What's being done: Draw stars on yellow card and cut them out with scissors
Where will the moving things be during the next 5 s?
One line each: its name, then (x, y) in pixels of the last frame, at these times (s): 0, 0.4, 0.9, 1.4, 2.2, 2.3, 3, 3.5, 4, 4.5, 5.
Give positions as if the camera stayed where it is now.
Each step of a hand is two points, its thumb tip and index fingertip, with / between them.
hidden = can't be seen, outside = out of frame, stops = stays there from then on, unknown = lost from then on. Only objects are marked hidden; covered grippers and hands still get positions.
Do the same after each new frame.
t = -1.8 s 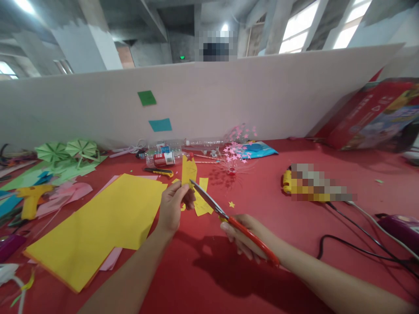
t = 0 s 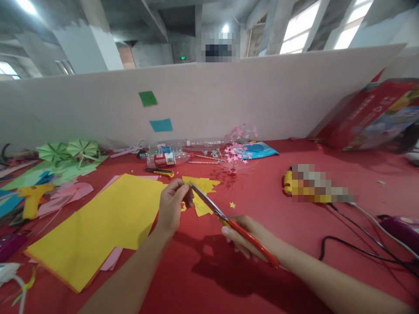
small piece of yellow card: (200, 184) (200, 184) (200, 185) (200, 186) (199, 187) (199, 187) (199, 178) (200, 177) (199, 177) (197, 179) (190, 184)

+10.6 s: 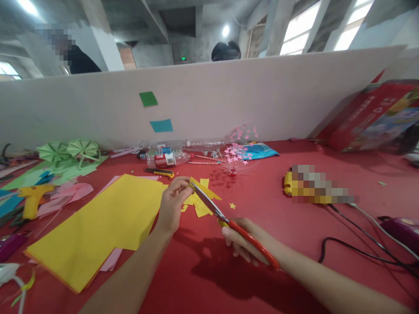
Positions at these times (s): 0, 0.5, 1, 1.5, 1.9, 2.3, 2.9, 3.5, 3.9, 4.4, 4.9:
red-handled scissors: (230, 223) (230, 225) (230, 225) (229, 224) (242, 197) (249, 193) (254, 186) (239, 199) (247, 195) (234, 210) (231, 218)
small piece of yellow card: (203, 190) (205, 192) (205, 192) (205, 191) (213, 204) (232, 200) (238, 190) (222, 207) (224, 206) (180, 179) (184, 181)
left hand: (192, 188)/(191, 193) (193, 190)/(195, 195) (192, 190)/(194, 196) (192, 189)/(193, 196) (203, 199)/(203, 204) (213, 203)/(211, 211) (232, 206)/(227, 209) (226, 209)/(218, 215) (229, 211)/(225, 215) (190, 182)/(190, 188) (191, 184)/(194, 193)
right hand: (216, 230)/(231, 246) (215, 228)/(229, 247) (214, 227)/(228, 245) (213, 229)/(230, 244) (228, 207)/(238, 215) (238, 202)/(243, 206) (243, 191)/(248, 197) (231, 210)/(237, 213) (232, 204)/(238, 211) (220, 218)/(243, 223) (218, 226)/(240, 234)

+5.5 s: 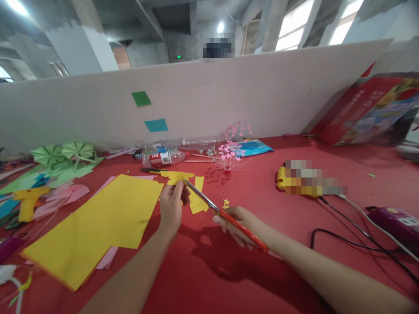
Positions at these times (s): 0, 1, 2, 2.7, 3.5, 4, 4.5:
left hand: (182, 181)/(186, 190) (183, 183)/(187, 195) (181, 183)/(185, 194) (186, 186)/(191, 197) (188, 186)/(192, 198) (187, 186)/(191, 196) (185, 182)/(184, 187)

